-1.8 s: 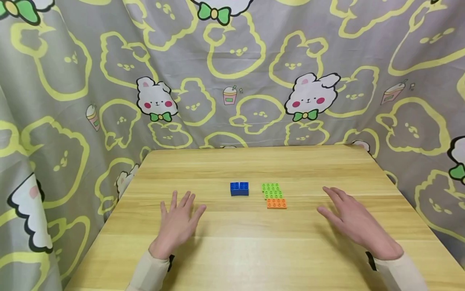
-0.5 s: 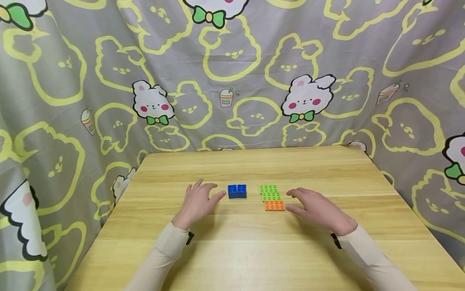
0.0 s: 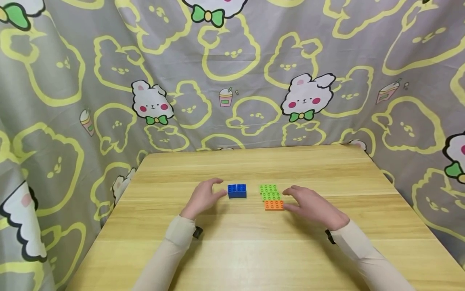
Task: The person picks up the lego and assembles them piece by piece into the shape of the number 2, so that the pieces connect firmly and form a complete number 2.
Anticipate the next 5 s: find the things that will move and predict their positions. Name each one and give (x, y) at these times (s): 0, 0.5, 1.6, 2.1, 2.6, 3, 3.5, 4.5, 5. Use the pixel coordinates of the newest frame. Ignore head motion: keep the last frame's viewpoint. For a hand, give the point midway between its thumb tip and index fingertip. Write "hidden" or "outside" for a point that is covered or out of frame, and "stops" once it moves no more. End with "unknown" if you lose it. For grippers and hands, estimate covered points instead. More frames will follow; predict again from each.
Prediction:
blue square lego brick: (232, 192) (232, 192) (232, 191) (231, 193) (231, 197) (235, 201) (239, 204) (246, 209) (247, 208)
left hand: (225, 188) (228, 190) (232, 189) (230, 191) (231, 197) (235, 200) (240, 203) (247, 208) (247, 208)
right hand: (285, 201) (282, 202) (279, 204) (279, 206) (280, 209) (279, 210) stops

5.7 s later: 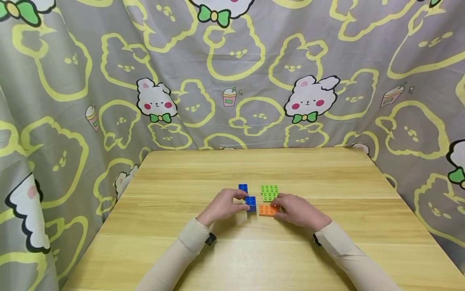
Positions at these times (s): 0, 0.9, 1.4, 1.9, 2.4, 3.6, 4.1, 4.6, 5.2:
blue square lego brick: (251, 204) (254, 207) (256, 209) stops
left hand: (250, 203) (254, 206) (256, 210) stops
right hand: (273, 213) (271, 216) (270, 217) (269, 217) (269, 218) (262, 212) stops

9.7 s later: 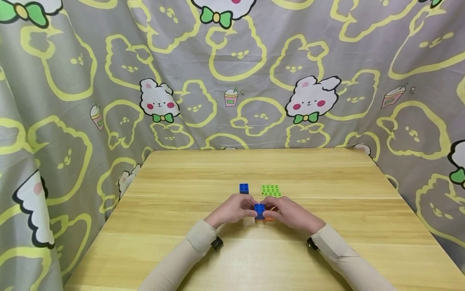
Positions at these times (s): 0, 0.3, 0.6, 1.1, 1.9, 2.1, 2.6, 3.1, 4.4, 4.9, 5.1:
right hand: (261, 213) (261, 213) (261, 213) (261, 213) (261, 213) (261, 213) (261, 213) (260, 212) (275, 197) stops

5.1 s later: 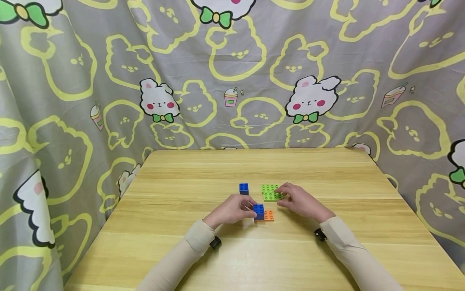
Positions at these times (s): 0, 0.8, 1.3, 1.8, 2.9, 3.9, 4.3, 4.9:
light green flat lego plate: (272, 196) (276, 198) (282, 200) (284, 200) (282, 198) (278, 196) (276, 196) (272, 198)
right hand: (277, 198) (281, 202) (286, 202) (286, 202) (285, 200) (281, 199) (280, 199) (276, 202)

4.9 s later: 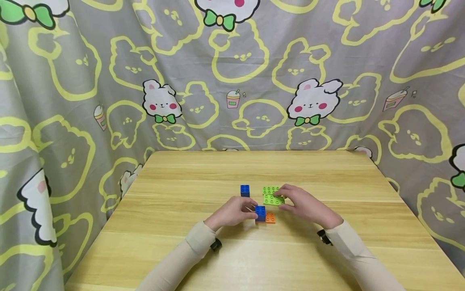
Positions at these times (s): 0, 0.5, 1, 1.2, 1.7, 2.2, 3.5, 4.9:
light green flat lego plate: (274, 200) (273, 200) (271, 201) (270, 202) (269, 203) (268, 205) (265, 209) (264, 208)
left hand: (259, 214) (259, 212) (259, 204) (260, 203) (262, 205) (261, 206) (259, 211) (258, 211)
right hand: (277, 203) (276, 204) (274, 205) (273, 206) (272, 207) (270, 208) stops

